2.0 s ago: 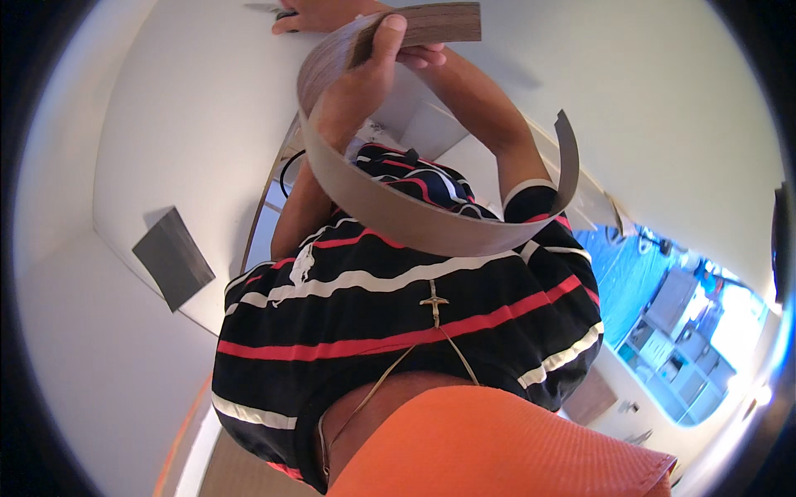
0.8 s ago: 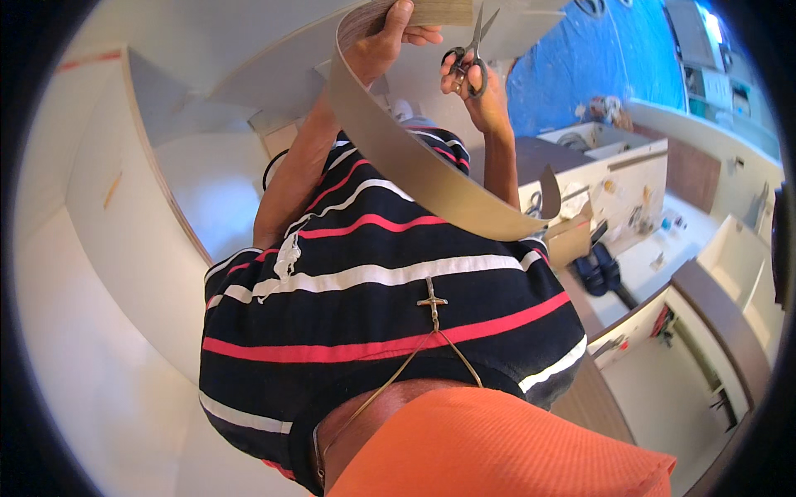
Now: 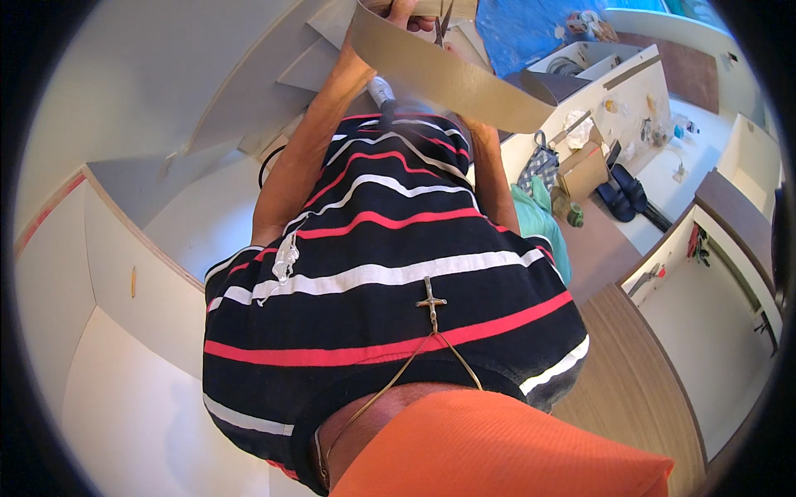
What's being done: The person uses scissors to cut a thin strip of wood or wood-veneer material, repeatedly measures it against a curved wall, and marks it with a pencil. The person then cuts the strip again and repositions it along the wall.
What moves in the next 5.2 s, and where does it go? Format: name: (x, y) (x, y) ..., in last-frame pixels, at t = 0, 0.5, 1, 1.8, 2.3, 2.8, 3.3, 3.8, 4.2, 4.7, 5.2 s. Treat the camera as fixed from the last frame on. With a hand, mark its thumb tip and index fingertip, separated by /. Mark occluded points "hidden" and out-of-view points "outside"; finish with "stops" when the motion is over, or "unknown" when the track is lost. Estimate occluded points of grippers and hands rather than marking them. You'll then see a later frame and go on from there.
wood-grain veneer strip: (417, 65) (391, 130) (396, 138) (400, 119) (401, 121) (402, 107) (407, 108) (403, 131) (406, 122) (403, 124) (396, 145)
black-handled scissors: (440, 32) (435, 44) (436, 44) (434, 46) (428, 47) (426, 46) (428, 45) (430, 53) (427, 51) (424, 53) (423, 60)
left hand: (408, 9)/(414, 4) (411, 1)/(415, 9) (413, 2)/(420, 11) (406, 12)/(411, 1) (401, 6)/(403, 3) (401, 6)/(399, 11) outside/(406, 16) (405, 13)/(403, 14) (397, 5)/(404, 21) (392, 8)/(398, 25) (398, 31)/(395, 19)
right hand: (425, 69)/(424, 61) (427, 65)/(419, 55) (426, 65)/(420, 53) (417, 64)/(421, 68) (411, 66)/(417, 71) (411, 71)/(415, 78) (411, 69)/(414, 79) (414, 72)/(414, 82) (410, 74)/(413, 82) stops

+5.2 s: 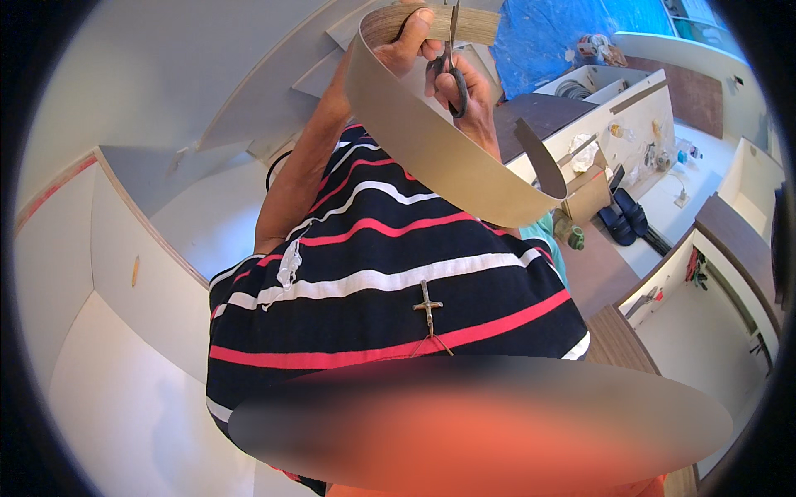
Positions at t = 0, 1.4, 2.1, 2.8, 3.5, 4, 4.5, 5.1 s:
wood-grain veneer strip: (417, 143) (409, 155) (400, 145) (347, 178) (283, 209) (209, 192) hidden hidden
black-handled scissors: (449, 62) (447, 67) (435, 61) (429, 41) (150, 141) (125, 159) (98, 183) (98, 183)
left hand: (427, 32)/(426, 20) (421, 37)/(418, 29) (414, 38)/(413, 35) outside (133, 125)/(158, 104) (78, 205)/(97, 178) (170, 61)/(177, 76) unknown
right hand: (432, 75)/(433, 84) (429, 78)/(426, 81) (420, 70)/(419, 76) (415, 57)/(402, 49) (167, 121)/(160, 113) (130, 172)/(120, 165) unknown

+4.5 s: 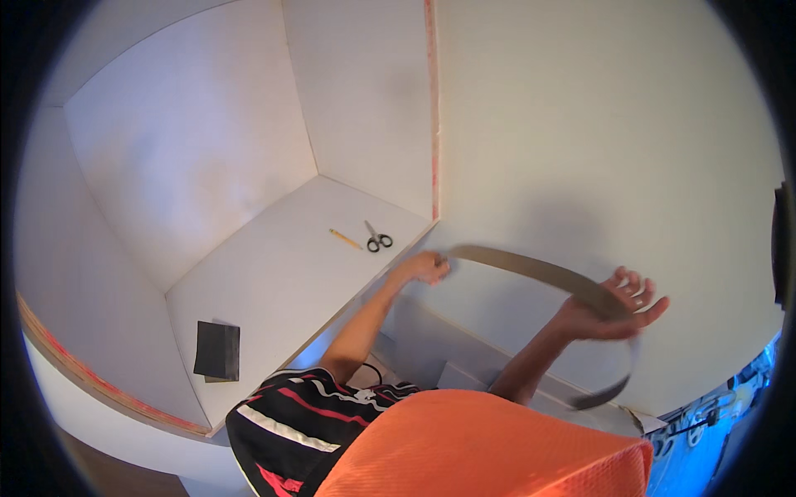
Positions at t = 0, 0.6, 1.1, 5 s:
wood-grain veneer strip: (578, 286) (492, 93) (478, 45) hidden
left hand: (447, 272)/(436, 278) (379, 114)/(388, 112) (423, 7)/(421, 10) unknown
right hand: (638, 330)/(662, 290) (470, 16)/(481, 13) outside (425, 220)/(431, 214)

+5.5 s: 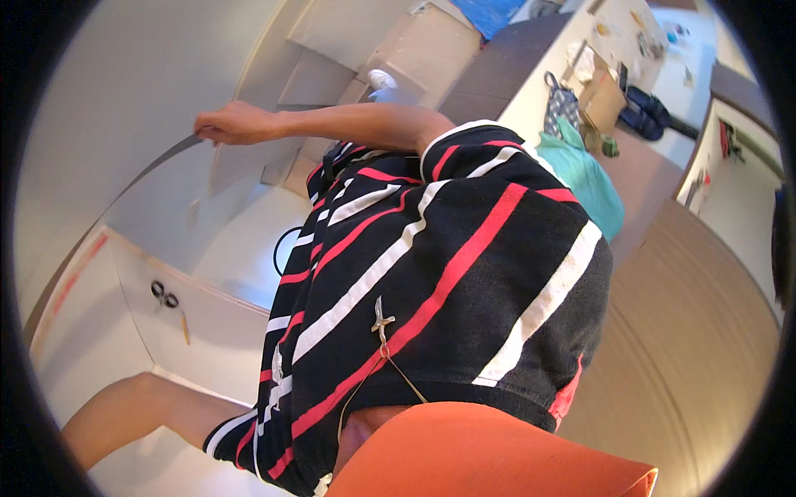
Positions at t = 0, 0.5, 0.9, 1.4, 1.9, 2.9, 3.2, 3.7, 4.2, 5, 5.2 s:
wood-grain veneer strip: (174, 150) (80, 129) (93, 116) (84, 237) (140, 354) (234, 385) stops
right hand: (204, 136)/(201, 130) (314, 55)/(315, 58) (338, 50)/(336, 35) (169, 143)/(168, 144) (141, 348)/(137, 342) unknown

